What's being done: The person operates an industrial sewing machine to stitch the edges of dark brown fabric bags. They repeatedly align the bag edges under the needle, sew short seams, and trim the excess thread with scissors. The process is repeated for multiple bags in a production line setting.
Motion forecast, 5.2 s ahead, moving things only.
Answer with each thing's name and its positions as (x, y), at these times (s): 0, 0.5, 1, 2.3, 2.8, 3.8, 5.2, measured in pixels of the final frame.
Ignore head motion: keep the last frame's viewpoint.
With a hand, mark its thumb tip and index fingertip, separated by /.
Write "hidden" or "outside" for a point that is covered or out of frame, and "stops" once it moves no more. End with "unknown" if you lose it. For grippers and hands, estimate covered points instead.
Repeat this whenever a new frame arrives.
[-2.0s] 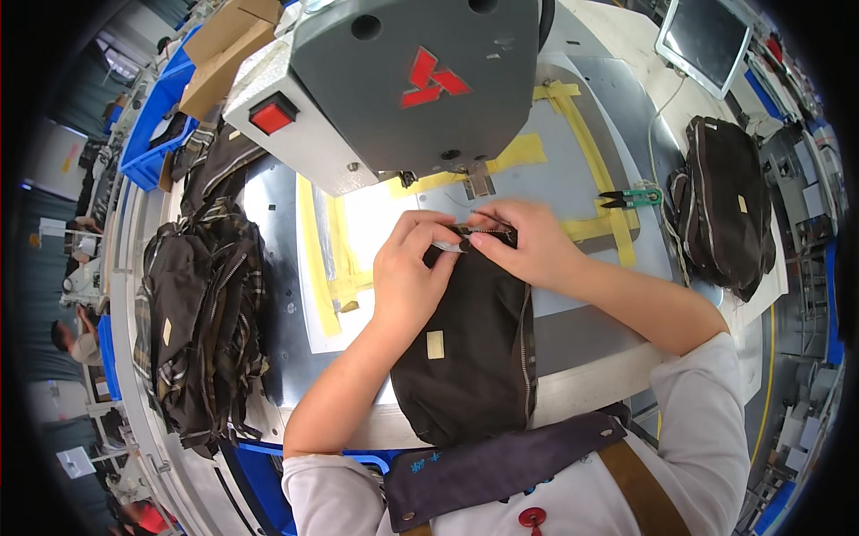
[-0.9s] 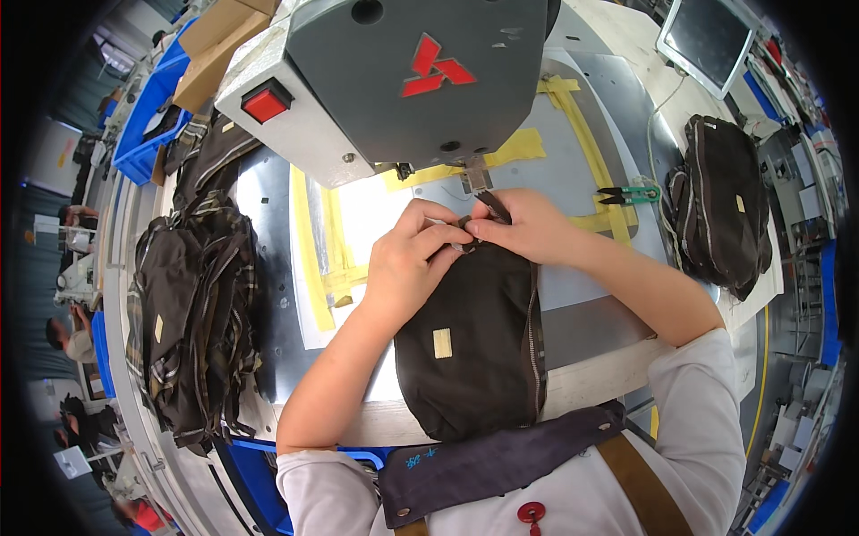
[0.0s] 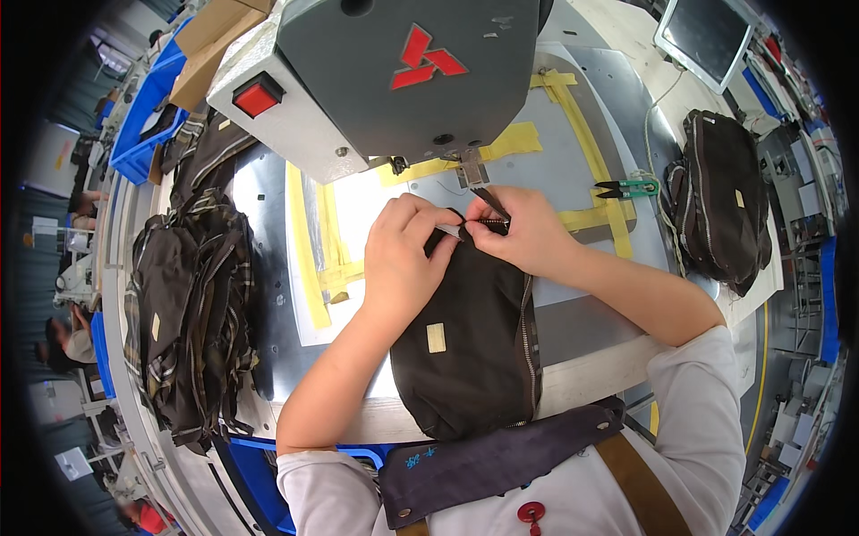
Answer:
left hand: (448, 238)/(448, 225) (456, 238)/(452, 228) (446, 233)/(442, 225) (454, 250)/(452, 242) (452, 241)/(446, 233) (456, 240)/(448, 237) (449, 228)/(443, 225)

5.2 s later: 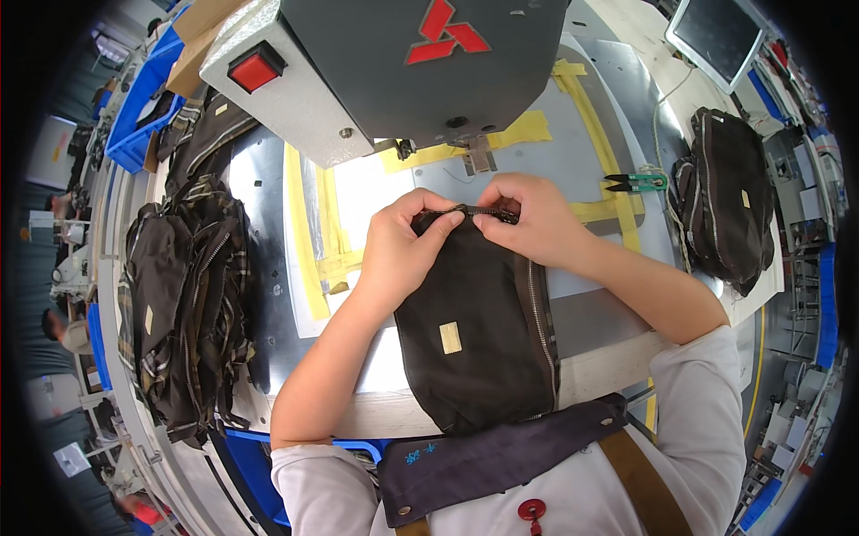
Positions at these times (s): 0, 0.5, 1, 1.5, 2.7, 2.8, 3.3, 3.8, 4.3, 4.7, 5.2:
dark brown zippered fabric bag: (478, 326) (493, 309) (509, 288) (502, 278) (496, 282) (493, 283) (492, 283) (492, 284) (493, 283) (486, 282) (486, 283)
left hand: (454, 215)/(448, 213) (463, 199)/(455, 194) (467, 182)/(452, 177) (461, 165)/(455, 151) (465, 191)/(451, 165) (472, 209)/(461, 173) (472, 216)/(466, 177) unknown
right hand: (479, 222)/(486, 213) (495, 195)/(502, 189) (497, 170)/(500, 162) (498, 156)/(492, 154) (499, 180)/(478, 169) (498, 179)/(479, 167) (502, 162)/(499, 154) (503, 160)/(495, 154) (504, 161)/(494, 161) (508, 184)/(488, 165) (509, 184)/(487, 164)

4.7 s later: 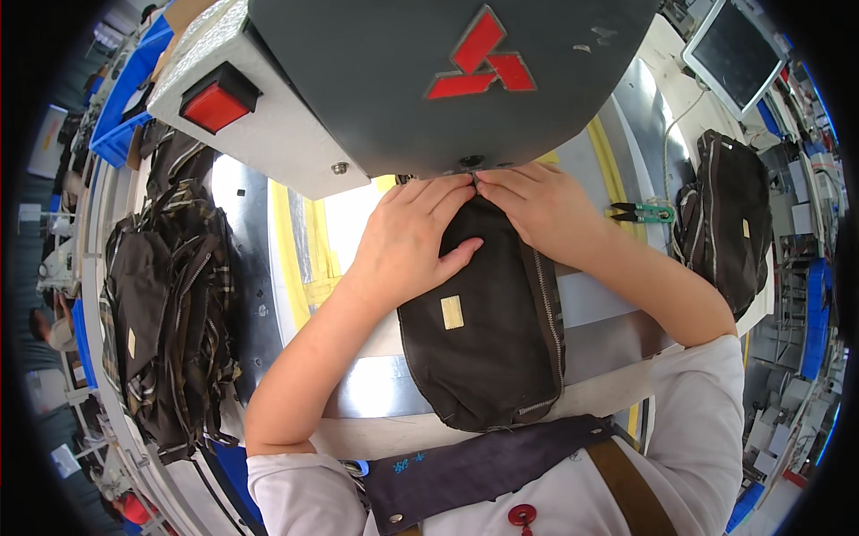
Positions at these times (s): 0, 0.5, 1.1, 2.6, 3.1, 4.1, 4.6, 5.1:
dark brown zippered fabric bag: (482, 311) (481, 312) (483, 311) (489, 308) (488, 304) (489, 298) (467, 335) (458, 387)
left hand: (471, 240)/(471, 190) (462, 240)/(464, 193) (461, 240)/(461, 191) (468, 240)/(462, 197) (465, 236)/(459, 196) (465, 213)/(454, 182) (445, 241)/(437, 212) (453, 322)/(458, 297)
right hand: (509, 207)/(489, 186) (510, 207)/(488, 185) (507, 208)/(490, 185) (511, 212)/(492, 187) (509, 208)/(493, 183) (500, 192)/(482, 172) (489, 234)/(487, 218) (639, 216)/(637, 197)

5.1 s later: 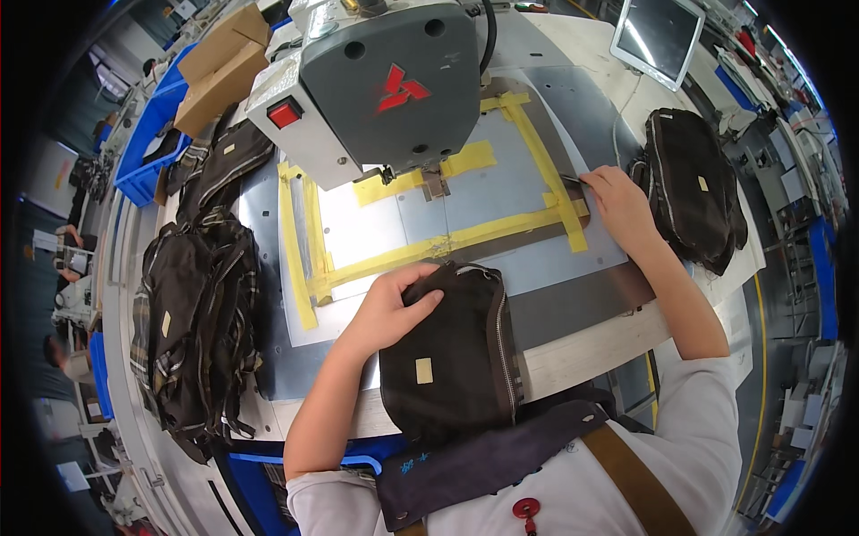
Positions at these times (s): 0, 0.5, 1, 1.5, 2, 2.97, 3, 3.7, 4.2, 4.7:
dark brown zippered fabric bag: (451, 356) (447, 354) (447, 355) (464, 349) (481, 330) (448, 285) (450, 284) (492, 311) (486, 312) (486, 313)
green-handled thread snips: (588, 184) (474, 219) (511, 178) (519, 145) stops
left hand: (439, 295)/(443, 279) (438, 290)/(441, 276) (437, 296)/(437, 281) (444, 303)/(442, 311) (429, 300)/(442, 309) (408, 268)/(396, 258) (406, 270)/(394, 263) (443, 236)/(441, 225) (435, 227)/(432, 223) (434, 227)/(432, 225)
right hand: (593, 194)/(588, 177) (473, 235)/(482, 217) (499, 194)/(508, 178) (488, 315)/(478, 299) (492, 268)/(479, 258) (492, 237)/(488, 231) (492, 223)/(486, 220) (459, 217)/(455, 220) (453, 220)/(451, 214) (453, 220)/(449, 213)

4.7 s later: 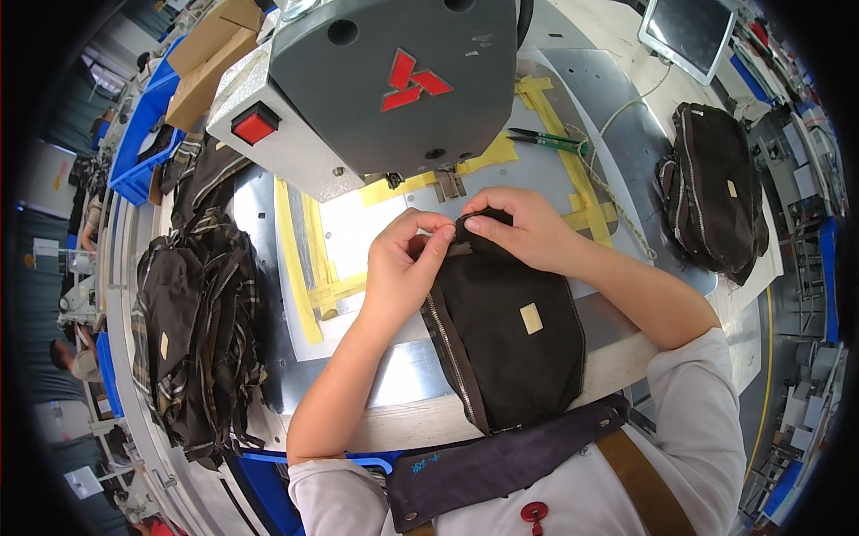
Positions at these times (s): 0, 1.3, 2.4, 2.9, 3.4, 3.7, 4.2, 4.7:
left hand: (449, 233)/(446, 230) (441, 234)/(437, 231) (464, 255)/(464, 251) (449, 254)/(444, 241) (455, 257)/(452, 250) (453, 254)/(449, 242) (457, 250)/(453, 243) (456, 243)/(451, 244)
right hand: (470, 226)/(465, 216) (474, 250)/(468, 238) (481, 237)/(485, 230) (476, 253)/(477, 247) (480, 247)/(482, 239) (476, 247)/(475, 240) (475, 254)/(468, 235) (475, 236)/(475, 224)

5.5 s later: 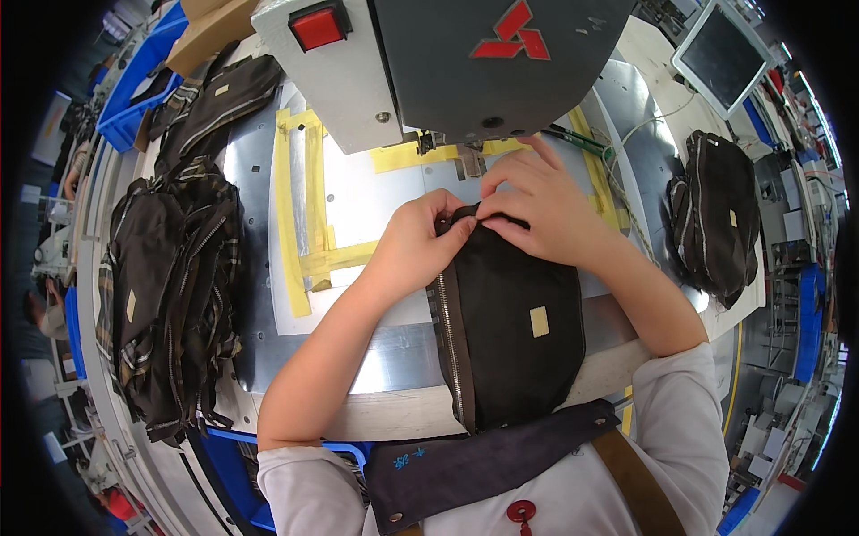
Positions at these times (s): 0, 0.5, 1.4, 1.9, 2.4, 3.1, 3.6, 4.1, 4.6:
dark brown zippered fabric bag: (507, 324) (510, 324) (512, 325) (508, 323) (508, 325) (506, 309) (505, 282) stops
left hand: (470, 222)/(462, 221) (473, 225)/(465, 224) (466, 246)/(479, 228) (479, 239)/(465, 236) (478, 238)/(465, 235) (458, 204)/(448, 200) (449, 166)/(438, 165) (446, 179)/(460, 165) (442, 195)/(466, 174)
right hand: (494, 221)/(496, 213) (492, 217)/(498, 207) (499, 258)/(497, 246) (487, 222)/(496, 216) (486, 224)/(490, 218) (479, 198)/(488, 197) (478, 165)/(485, 161) stops

